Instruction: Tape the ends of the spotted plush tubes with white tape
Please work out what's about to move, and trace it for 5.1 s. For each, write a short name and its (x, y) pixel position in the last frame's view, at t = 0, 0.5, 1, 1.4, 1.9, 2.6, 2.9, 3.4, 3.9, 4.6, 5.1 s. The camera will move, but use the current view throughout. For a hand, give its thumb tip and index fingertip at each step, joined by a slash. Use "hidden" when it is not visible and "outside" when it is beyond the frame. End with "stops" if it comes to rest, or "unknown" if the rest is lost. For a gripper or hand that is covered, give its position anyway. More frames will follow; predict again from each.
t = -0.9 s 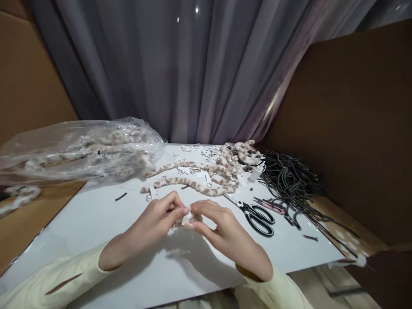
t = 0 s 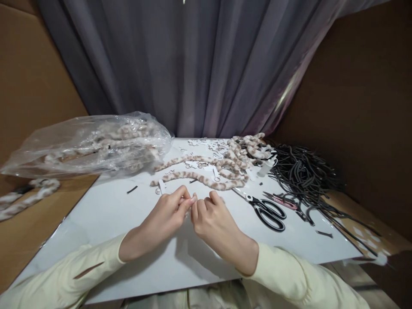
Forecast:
spotted plush tube: (182, 212) (175, 212) (200, 181) (201, 175) (223, 169) hidden hidden hidden hidden hidden hidden
spotted plush tube: (198, 178) (198, 178) (198, 178) (198, 178) (198, 178) (139, 177) (124, 189) (154, 206) (170, 228) (156, 242) (165, 242)
left hand: (194, 197)/(188, 207) (191, 187)/(185, 191) (189, 181)/(187, 177) (183, 178)/(184, 171) (127, 178)/(123, 182) (151, 177)/(166, 191) (148, 183)/(157, 193) (175, 228)/(173, 236) (159, 194)/(160, 181) (163, 195)/(159, 199) (161, 202)/(165, 195)
right hand: (200, 206)/(194, 202) (191, 195)/(188, 184) (219, 174)/(214, 173) (223, 169)/(220, 169) (229, 162)/(222, 158) (166, 179)/(163, 180) (176, 189)/(172, 192) (196, 172)/(192, 155) (211, 156)/(195, 164) (190, 175)/(183, 185) (172, 203)/(167, 199)

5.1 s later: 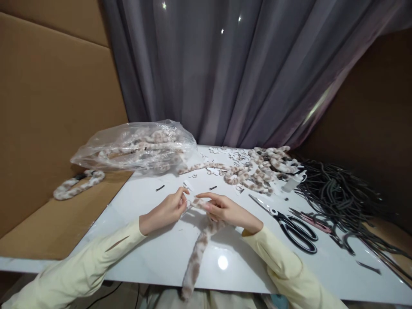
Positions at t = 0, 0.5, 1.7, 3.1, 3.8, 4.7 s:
left hand: (189, 202)/(192, 197) (191, 207)/(199, 202) (193, 213)/(201, 206) (193, 218)/(200, 217) (193, 212)/(197, 211) (206, 213)/(209, 225)
right hand: (202, 204)/(195, 200) (197, 207)/(197, 216) (199, 213)/(196, 216) (206, 221)/(194, 213) (202, 212)/(197, 215) (209, 204)/(211, 210)

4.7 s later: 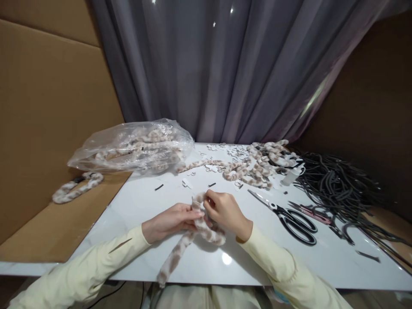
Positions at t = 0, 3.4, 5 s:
spotted plush tube: (200, 232) (187, 245) (185, 248)
left hand: (204, 210)/(208, 222) (197, 200)/(192, 221) (219, 199)/(210, 232)

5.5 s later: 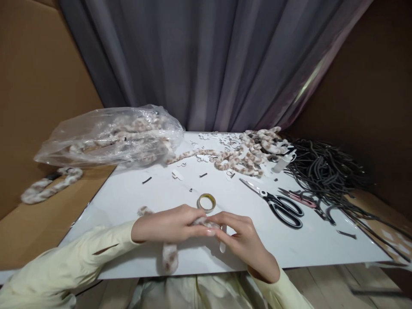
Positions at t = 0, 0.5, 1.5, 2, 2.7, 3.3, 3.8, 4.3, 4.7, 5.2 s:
spotted plush tube: (170, 253) (171, 265) (171, 257) (178, 213) (195, 211) (200, 212) (201, 214) (202, 197) (198, 199) (193, 201)
roll of white tape: (206, 203) (206, 203) (206, 203) (207, 203) (213, 183) (220, 179) (221, 178) (220, 175) (213, 184) (210, 189)
left hand: (213, 231)/(207, 232) (213, 238)/(205, 240) (202, 224)/(200, 232) (194, 170)/(192, 182) (206, 162)/(206, 171) (214, 169)/(213, 176) (215, 165)/(214, 175) (208, 151)/(208, 161) (213, 152)/(212, 166) (215, 157)/(215, 169)
right hand: (211, 227)/(206, 223) (216, 234)/(211, 227) (217, 231)/(213, 235) (215, 216)/(212, 210) (213, 187)/(219, 179) (219, 181)/(227, 173) (221, 182)/(224, 172) (225, 177)/(227, 170) (219, 189)/(217, 179) (217, 194)/(216, 183)

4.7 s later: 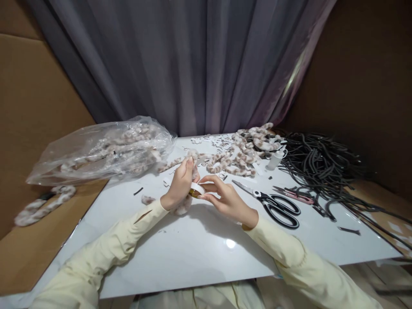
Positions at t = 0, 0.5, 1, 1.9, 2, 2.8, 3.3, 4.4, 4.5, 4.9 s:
spotted plush tube: (182, 207) (178, 209) (176, 212) (174, 213) (171, 212) (148, 201) stops
roll of white tape: (196, 191) (195, 195) (193, 199) (193, 198) (192, 197) (195, 198) (195, 198) (198, 197) stops
left hand: (194, 158)/(196, 171) (199, 162)/(200, 174) (204, 166)/(201, 179) (204, 168)/(200, 181) unknown
right hand: (202, 195)/(200, 185) (200, 200)/(199, 189) (200, 200)/(200, 194) (198, 200)/(204, 198) (197, 200)/(204, 202) (199, 196)/(201, 205) (200, 195)/(201, 206) (203, 197)/(205, 205) stops

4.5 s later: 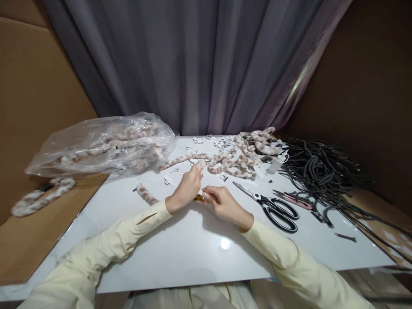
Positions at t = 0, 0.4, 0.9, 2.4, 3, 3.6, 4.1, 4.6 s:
left hand: (200, 168)/(201, 177) (199, 168)/(200, 177) (199, 167)/(201, 176) (201, 173)/(202, 179) (203, 176)/(202, 179) stops

